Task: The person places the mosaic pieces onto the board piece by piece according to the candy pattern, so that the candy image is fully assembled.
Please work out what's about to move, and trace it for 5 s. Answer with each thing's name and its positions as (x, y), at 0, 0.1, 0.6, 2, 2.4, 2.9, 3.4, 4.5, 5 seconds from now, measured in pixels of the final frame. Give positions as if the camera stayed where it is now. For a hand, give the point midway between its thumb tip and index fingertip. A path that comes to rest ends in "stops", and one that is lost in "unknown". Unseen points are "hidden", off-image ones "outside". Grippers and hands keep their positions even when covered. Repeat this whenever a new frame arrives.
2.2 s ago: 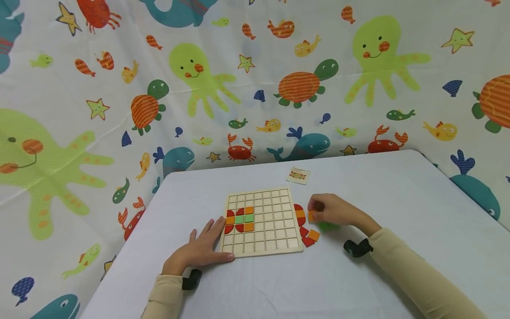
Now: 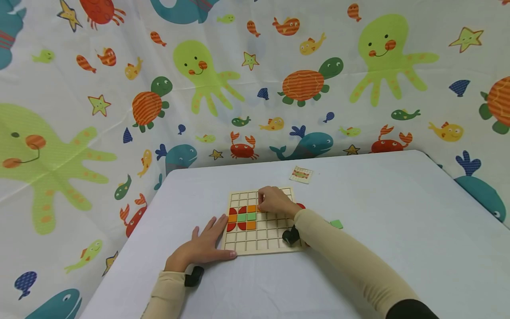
green square tile: (327, 227) (327, 227) (327, 227) (327, 227) (325, 226) (323, 217) (308, 207) (265, 212) (261, 213)
right hand: (255, 208) (255, 208) (266, 202) (315, 220) (320, 230) (315, 220) (302, 207) (261, 210) (257, 212)

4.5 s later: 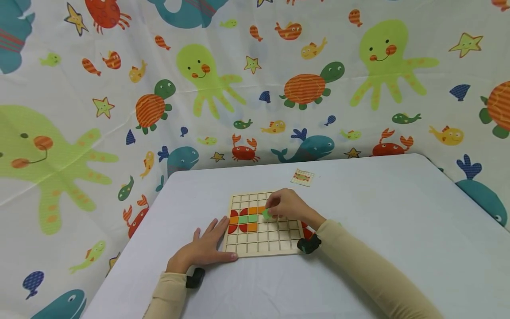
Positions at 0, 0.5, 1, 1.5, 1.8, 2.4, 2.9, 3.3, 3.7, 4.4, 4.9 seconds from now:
orange square tile: (318, 237) (318, 237) (318, 237) (318, 237) (318, 237) (318, 237) (318, 237) (318, 236) (319, 237) (308, 226) (279, 224)
right hand: (263, 212) (259, 214) (258, 217) (264, 216) (274, 215) (301, 218) (309, 231) (311, 240) (313, 239) (301, 228) (275, 225)

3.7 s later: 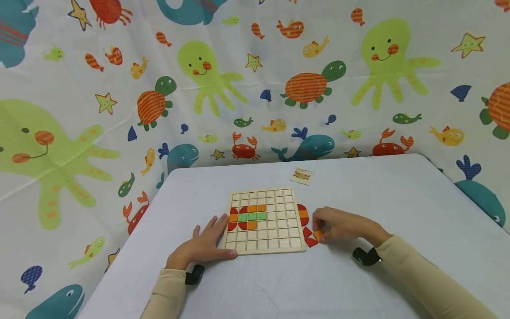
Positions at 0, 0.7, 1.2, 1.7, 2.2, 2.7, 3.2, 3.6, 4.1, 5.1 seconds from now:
orange square tile: (319, 236) (307, 225) (279, 222) (262, 221) stops
right hand: (313, 238) (301, 226) (275, 223) (257, 222) (254, 224) (255, 224) (255, 224) (256, 224) (273, 219) (310, 220)

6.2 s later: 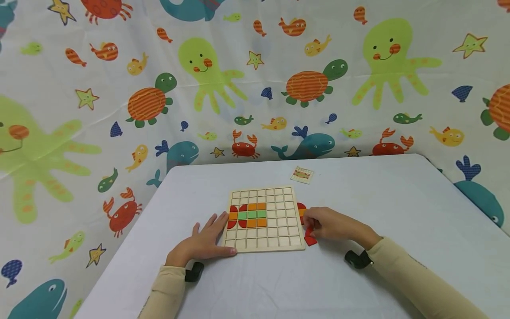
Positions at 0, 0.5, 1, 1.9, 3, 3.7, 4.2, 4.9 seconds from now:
red quarter-circle tile: (308, 231) (305, 220) (292, 205) (272, 198) (269, 205) stops
right hand: (303, 234) (301, 223) (288, 207) (269, 199) (267, 204) (281, 200) (305, 205) (326, 215)

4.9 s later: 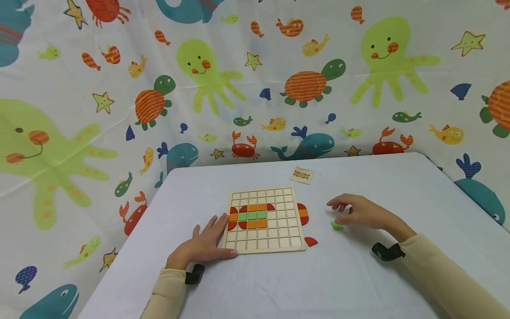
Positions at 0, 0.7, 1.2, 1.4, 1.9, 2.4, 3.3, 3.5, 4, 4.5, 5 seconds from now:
green square tile: (337, 225) (336, 223) (317, 213) (306, 207) (282, 210) (273, 213) stops
right hand: (326, 216) (330, 224) (311, 210) (301, 206) (277, 207) (267, 211) (265, 213) (267, 212) (284, 210) (303, 220) (305, 244)

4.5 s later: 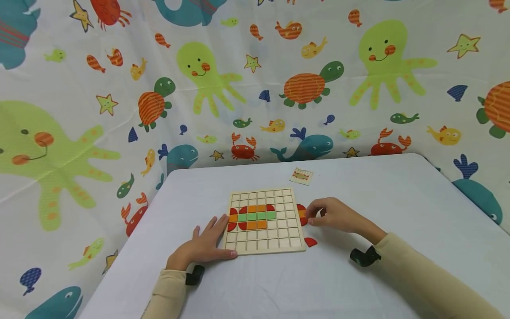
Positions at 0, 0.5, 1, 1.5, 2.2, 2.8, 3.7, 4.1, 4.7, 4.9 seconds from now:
red quarter-circle tile: (310, 242) (309, 241) (311, 238) (300, 225) (282, 214) (270, 219) (269, 223) stops
right hand: (302, 221) (305, 244) (305, 242) (295, 228) (276, 213) (266, 218) (265, 220) (266, 220) (284, 208) (291, 204)

